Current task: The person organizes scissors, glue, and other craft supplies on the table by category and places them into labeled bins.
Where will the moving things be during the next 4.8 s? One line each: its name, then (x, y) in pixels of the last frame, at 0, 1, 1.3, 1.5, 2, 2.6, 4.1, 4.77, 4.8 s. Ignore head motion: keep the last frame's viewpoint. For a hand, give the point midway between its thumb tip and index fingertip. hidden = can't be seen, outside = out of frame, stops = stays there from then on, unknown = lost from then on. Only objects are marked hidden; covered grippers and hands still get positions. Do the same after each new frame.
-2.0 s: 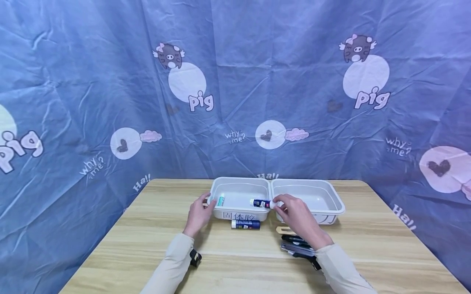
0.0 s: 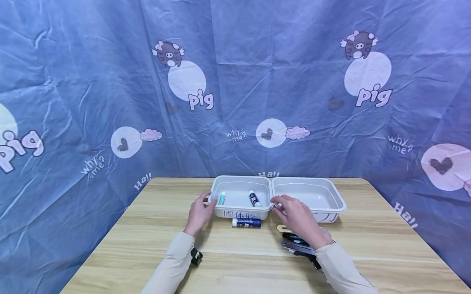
right hand: (277, 207) (263, 223) (259, 228) (259, 229) (260, 232) (258, 235) (263, 235) (262, 228) (262, 228)

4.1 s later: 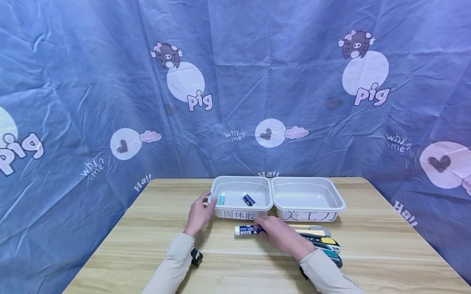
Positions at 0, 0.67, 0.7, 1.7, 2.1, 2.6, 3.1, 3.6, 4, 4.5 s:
blue glue stick with blue cap: (249, 230) (250, 222) (250, 221) (256, 208) (259, 205) (264, 202) (269, 201) (268, 202) (268, 202) (240, 205)
right hand: (262, 234) (262, 228) (262, 228) (269, 215) (272, 212) (276, 207) (280, 205) stops

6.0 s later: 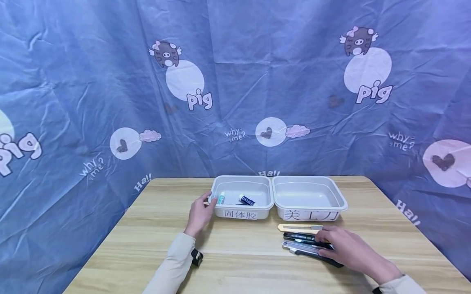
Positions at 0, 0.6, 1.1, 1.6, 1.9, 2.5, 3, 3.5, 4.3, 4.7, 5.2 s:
silver utility knife with teal and black grip: (313, 252) (313, 252) (313, 252) (314, 255) (313, 256) (315, 256) (316, 242) (318, 230) (316, 211) (313, 205) (306, 198)
right hand: (323, 252) (325, 262) (326, 262) (326, 265) (326, 266) (326, 263) (327, 250) (328, 236) (327, 216) (323, 209) (315, 202)

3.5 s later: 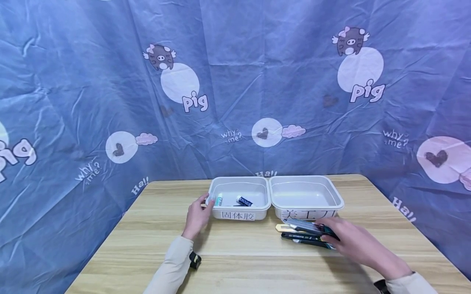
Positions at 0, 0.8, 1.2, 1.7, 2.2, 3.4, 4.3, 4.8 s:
silver utility knife with teal and black grip: (314, 229) (312, 209) (309, 204) (302, 197) (303, 194) (306, 202) stops
right hand: (325, 235) (323, 215) (319, 208) (311, 201) (311, 197) (317, 198) (317, 198) (317, 204)

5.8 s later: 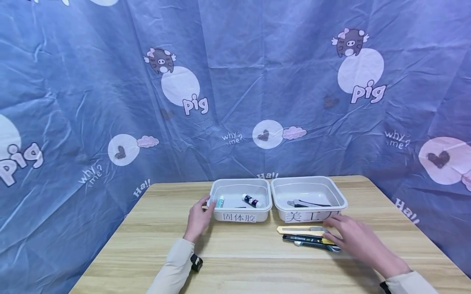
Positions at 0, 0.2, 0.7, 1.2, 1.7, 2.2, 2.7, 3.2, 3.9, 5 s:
black and yellow utility knife: (311, 241) (311, 241) (311, 241) (311, 241) (311, 241) (313, 242) (312, 232) (310, 218) (305, 199) (308, 203)
right hand: (330, 234) (329, 238) (328, 245) (330, 249) (330, 249) (331, 248) (330, 237) (328, 222) (324, 203) (325, 203)

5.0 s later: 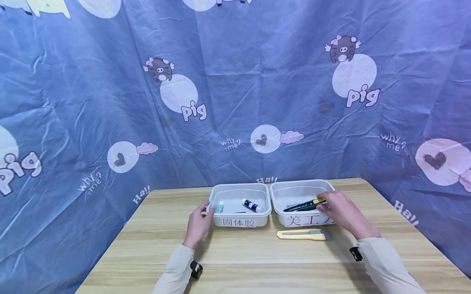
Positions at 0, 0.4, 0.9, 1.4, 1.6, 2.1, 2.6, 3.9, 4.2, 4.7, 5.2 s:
right hand: (324, 205) (323, 205) (322, 207) (322, 206) (322, 206) (322, 206) (321, 205) (318, 236) stops

